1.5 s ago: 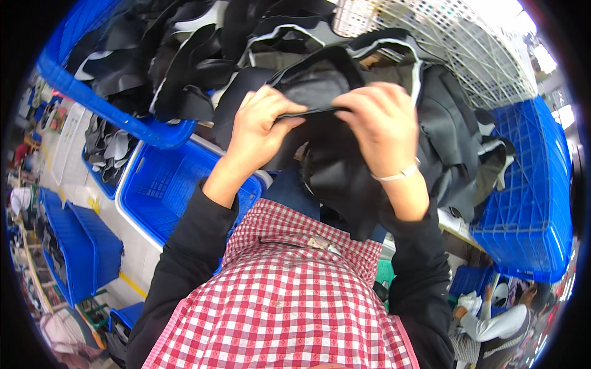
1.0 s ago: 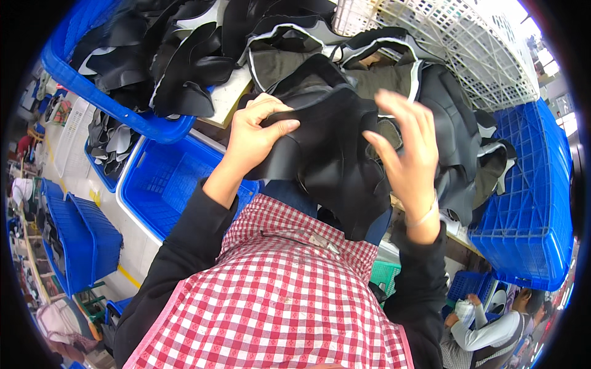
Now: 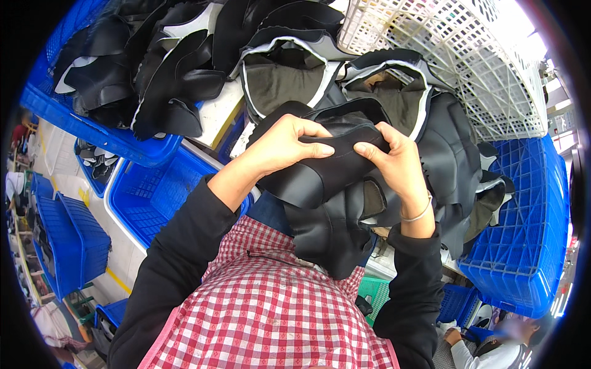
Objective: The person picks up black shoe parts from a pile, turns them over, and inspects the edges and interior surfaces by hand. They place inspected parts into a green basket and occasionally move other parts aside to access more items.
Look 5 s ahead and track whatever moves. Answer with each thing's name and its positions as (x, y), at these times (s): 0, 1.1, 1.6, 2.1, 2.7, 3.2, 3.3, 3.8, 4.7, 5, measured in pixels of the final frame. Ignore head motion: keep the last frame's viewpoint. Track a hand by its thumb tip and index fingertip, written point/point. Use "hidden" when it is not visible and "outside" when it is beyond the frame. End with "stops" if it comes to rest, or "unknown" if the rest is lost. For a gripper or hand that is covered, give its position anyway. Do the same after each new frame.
black leather shoe upper: (314, 155) (317, 158) (245, 79) (280, 39) (277, 59) stops
black leather shoe upper with olive and white lining: (332, 231) (332, 231) (332, 231) (359, 226) (363, 190) (350, 204) (354, 198) (366, 202) (374, 173) (370, 146)
large white plastic basket holding a green basket: (377, 295) (377, 295) (377, 295) (377, 295) (377, 295) (377, 295) (377, 295) (377, 295) (377, 295) (363, 306)
left hand: (331, 154)/(333, 147) (327, 162)/(322, 151) (206, 83)/(200, 63) (278, 43)/(269, 31) (333, 222)/(353, 194) (327, 202)/(340, 175) (333, 205)/(344, 181) (280, 202)/(284, 181) (338, 185)/(354, 176) (350, 158)/(360, 139)
right hand: (356, 146)/(364, 138) (352, 158)/(363, 151) (390, 195)/(394, 191) (387, 208)/(386, 208) (399, 143)/(387, 139) (354, 223)/(371, 212) (352, 213)/(366, 203) (426, 195)/(420, 192) (395, 259)/(378, 245) (301, 306)/(291, 306)

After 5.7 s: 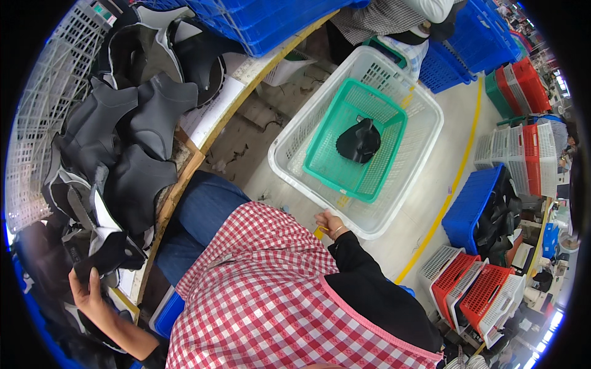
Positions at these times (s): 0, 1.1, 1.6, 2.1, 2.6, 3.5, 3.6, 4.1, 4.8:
black leather shoe upper with olive and white lining: (100, 231) (77, 239) (82, 242) (87, 245) (81, 247) (82, 247) (81, 244) (88, 258) (80, 279)
left hand: (90, 273)/(81, 264) (99, 309)/(86, 301) (108, 286)/(96, 281) (110, 281)/(102, 282) (101, 277)/(89, 278) (84, 255)/(86, 235) (85, 253)/(87, 234) (166, 310)/(165, 295) (108, 308)/(100, 311)
right hand: (325, 208)/(317, 214) (130, 190)/(123, 230) (96, 176)/(76, 183) (107, 232)/(90, 242) (92, 239)/(84, 242) (74, 251)/(68, 246) (75, 247)/(69, 242) (78, 252)/(80, 247) (89, 264)/(84, 268)

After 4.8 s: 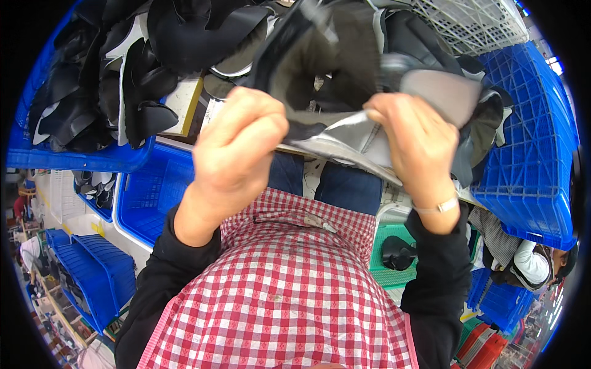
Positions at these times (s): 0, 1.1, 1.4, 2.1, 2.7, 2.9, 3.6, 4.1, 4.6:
black leather shoe upper with olive and white lining: (337, 88) (332, 96) (337, 97) (364, 76) (480, 202) (463, 196) (431, 168) (417, 165) (415, 156)
left hand: (280, 140)/(287, 132) (304, 150)/(316, 136) (303, 156)/(313, 136) (289, 127)/(317, 110) (414, 261)/(439, 255) (427, 235)/(433, 188) (405, 184)/(408, 150) (381, 153)/(389, 137) (391, 135)/(396, 127)
right hand: (371, 117)/(373, 111) (357, 149)/(350, 136) (362, 145)/(354, 128) (368, 141)/(366, 119) (465, 212)/(463, 201) (450, 214)/(448, 203) (427, 199)/(419, 186) (422, 203)/(418, 187) (420, 195)/(414, 180)

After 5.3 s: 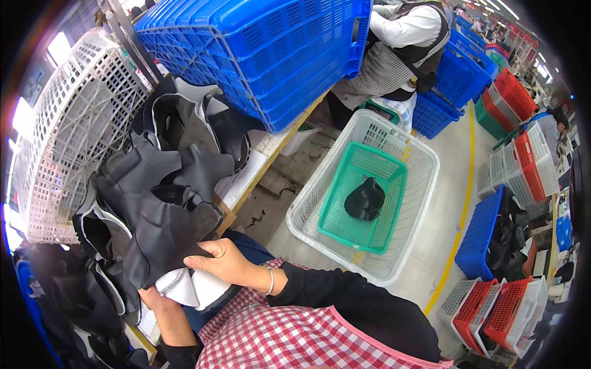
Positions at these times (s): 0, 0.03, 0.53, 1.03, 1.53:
left hand: (138, 264)/(146, 243) (138, 263)/(147, 242) (136, 260)/(144, 241) (134, 262)/(136, 246) (125, 265)/(130, 249)

